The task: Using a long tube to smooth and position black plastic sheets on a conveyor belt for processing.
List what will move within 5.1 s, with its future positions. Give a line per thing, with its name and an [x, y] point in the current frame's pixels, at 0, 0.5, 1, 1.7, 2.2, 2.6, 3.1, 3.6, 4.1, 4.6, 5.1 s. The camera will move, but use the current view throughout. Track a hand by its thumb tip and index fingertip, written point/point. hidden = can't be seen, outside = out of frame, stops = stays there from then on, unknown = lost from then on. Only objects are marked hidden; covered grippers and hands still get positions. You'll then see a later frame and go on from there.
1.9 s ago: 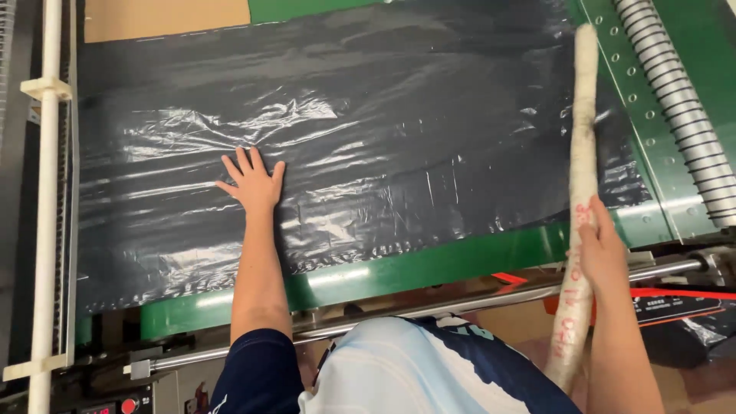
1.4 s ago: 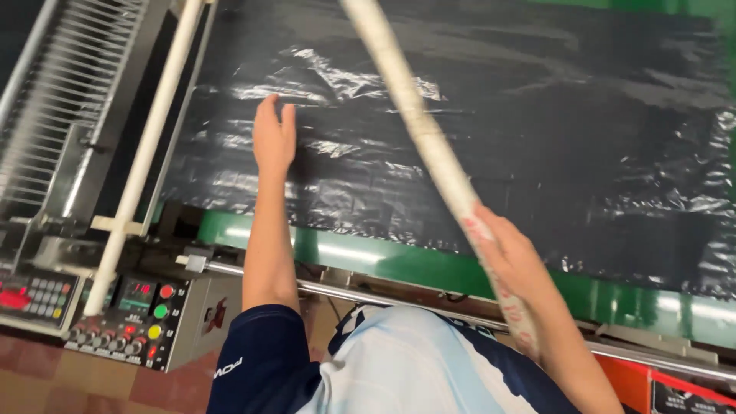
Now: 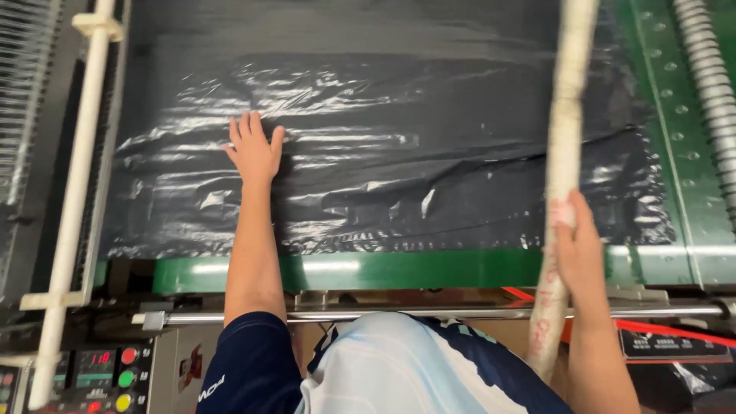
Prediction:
long white wrapped tube: [562, 167] [279, 230] [458, 210] [585, 209] [303, 197] [349, 195] [601, 217] [354, 186] [285, 209] [591, 279] [597, 234]
left hand: [279, 127]/[257, 114] [129, 150]/[137, 140] [241, 116]/[224, 109] [319, 137]/[294, 122] [176, 138]/[165, 122] [217, 134]/[200, 125] [326, 129]/[299, 108] [240, 120]/[219, 98] [171, 135]/[159, 126] [337, 129]/[315, 107] [345, 135]/[320, 113]
right hand: [565, 223]/[575, 193] [354, 278]/[327, 253] [470, 238]/[470, 210] [594, 256]/[598, 227] [380, 261]/[359, 235] [397, 256]/[382, 228] [605, 236]/[611, 214] [416, 247]/[402, 223] [365, 266]/[342, 239] [587, 230]/[589, 209] [600, 224]/[609, 203]

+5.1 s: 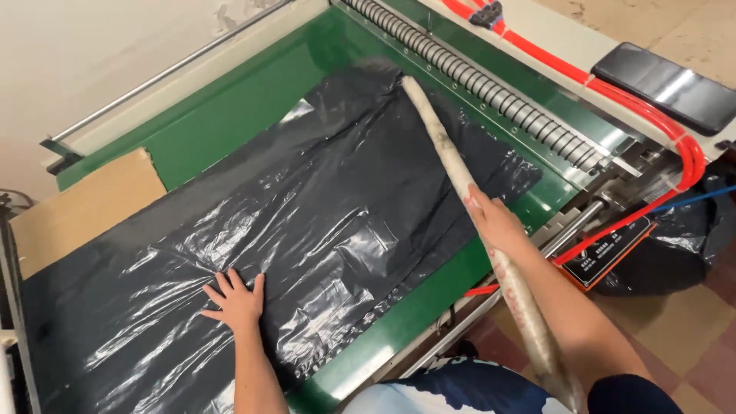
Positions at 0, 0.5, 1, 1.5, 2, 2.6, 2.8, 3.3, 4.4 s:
long white wrapped tube: [480, 216] [223, 343] [339, 268] [482, 200] [269, 330] [315, 293] [424, 218] [443, 188] [381, 245]
left hand: [260, 273]/[230, 270] [112, 348]/[126, 337] [185, 329]/[163, 330] [242, 303]/[212, 301] [160, 355]/[131, 351] [171, 320]/[147, 325] [217, 289]/[187, 290] [228, 286]/[200, 284] [195, 308]/[169, 312]
right hand: [473, 209]/[470, 188] [329, 352]/[295, 337] [366, 287]/[352, 275] [489, 209]/[489, 189] [349, 351]/[323, 336] [364, 317]/[341, 295] [443, 235]/[433, 211] [458, 219]/[460, 192] [409, 265]/[396, 243]

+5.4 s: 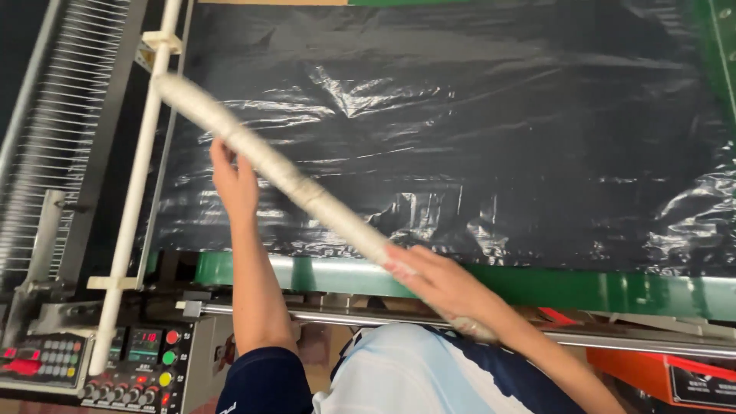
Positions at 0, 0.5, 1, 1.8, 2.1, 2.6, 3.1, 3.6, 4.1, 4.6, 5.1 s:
long white wrapped tube: [333, 215] [343, 204] [543, 190] [373, 171] [295, 205] [297, 207] [574, 208] [645, 210] [645, 204] [325, 206] [291, 220]
black plastic sheet: hidden hidden hidden hidden hidden [261, 115] [425, 139] stops
left hand: [240, 152]/[224, 131] [255, 170]/[243, 152] [286, 168]/[286, 167] [272, 166]/[262, 152] [240, 166]/[224, 160] [236, 163]/[230, 159] [349, 179]/[334, 155] [430, 261]/[430, 209] [432, 287]/[436, 235] [264, 141]/[230, 121] [211, 158]/[204, 147]
right hand: [407, 278]/[385, 248] [415, 273]/[395, 243] [542, 258]/[553, 226] [429, 255]/[422, 225] [375, 270]/[357, 244] [359, 261]/[341, 232] [589, 236]/[593, 210] [652, 236]/[662, 213] [647, 236]/[664, 208] [387, 276]/[369, 246] [358, 272]/[337, 245]

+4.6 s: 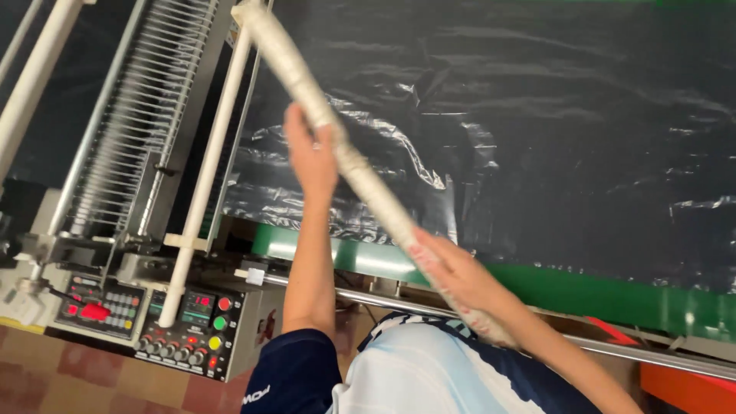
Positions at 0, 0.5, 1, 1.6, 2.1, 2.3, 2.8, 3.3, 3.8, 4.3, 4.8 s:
long white wrapped tube: [374, 193] [341, 203] [634, 240] [723, 247] [391, 193] [412, 191] outside [466, 194] [359, 219] [664, 263] [708, 235]
left hand: [323, 126]/[295, 103] [273, 137]/[267, 126] [390, 116]/[370, 99] [421, 129]/[402, 107] [284, 101]/[267, 86] [297, 107]/[287, 97] [399, 129]/[379, 109] [357, 121]/[347, 102] [262, 137]/[259, 120] [386, 119]/[368, 101] [404, 121]/[385, 105]
right hand: [428, 267]/[413, 237] [400, 261]/[381, 233] [644, 262]/[648, 231] [723, 271]/outside [465, 271]/[444, 236] [465, 259]/[451, 226] outside [511, 268]/[502, 236] [430, 277]/[406, 249] [671, 286]/[683, 254] [700, 297]/[721, 262]

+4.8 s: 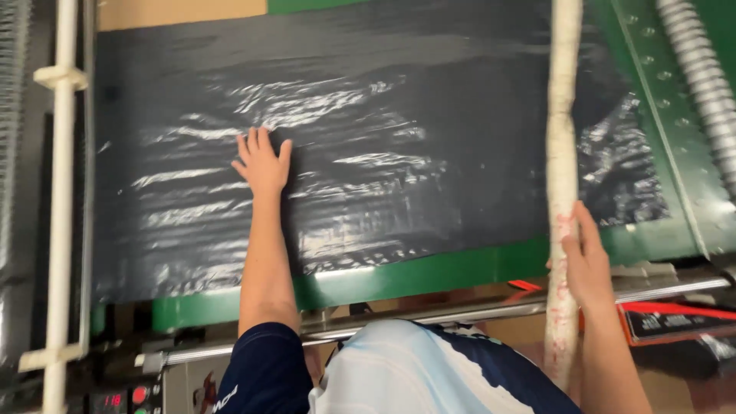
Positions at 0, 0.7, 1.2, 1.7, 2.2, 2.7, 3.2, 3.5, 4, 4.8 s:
long white wrapped tube: [562, 184] [266, 260] [577, 245] [499, 226] [507, 163] [383, 198] [600, 194] [441, 176] [263, 255] [591, 207]
left hand: [287, 142]/[265, 130] [137, 205]/[129, 193] [287, 150]/[264, 133] [328, 154]/[304, 133] [293, 145]/[269, 121] [201, 148]/[182, 140] [282, 157]/[256, 143] [228, 160]/[202, 142] [124, 193]/[103, 176] [296, 154]/[271, 140]
right hand: [569, 239]/[578, 203] [361, 297]/[330, 276] [585, 261]/[588, 227] [514, 272]/[511, 240] [517, 216]/[520, 179] [426, 253]/[414, 224] [605, 219]/[612, 195] [478, 238]/[473, 204] [362, 296]/[330, 275] [591, 224]/[602, 196]

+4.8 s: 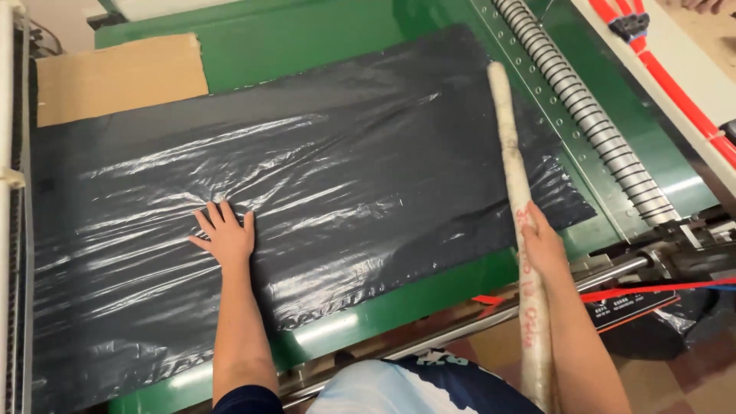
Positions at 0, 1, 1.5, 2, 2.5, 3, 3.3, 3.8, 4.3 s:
long white wrapped tube: [521, 213] [231, 305] [511, 232] [438, 208] [217, 324] [434, 225] [524, 217] [351, 224] [233, 310]
left hand: [249, 212]/[223, 203] [87, 272]/[68, 258] [236, 213]/[210, 203] [213, 216]/[185, 207] [86, 277]/[60, 266] [207, 224]/[180, 211] [257, 214]/[233, 200] [169, 224]/[138, 211] [92, 276]/[61, 261]
right hand: [524, 227]/[528, 202] [332, 329]/[300, 314] [516, 235]/[511, 208] [463, 255]/[456, 222] [319, 352]/[285, 333] [446, 244]/[438, 221] [530, 219]/[531, 196] [407, 281]/[388, 251] [330, 341]/[300, 324]

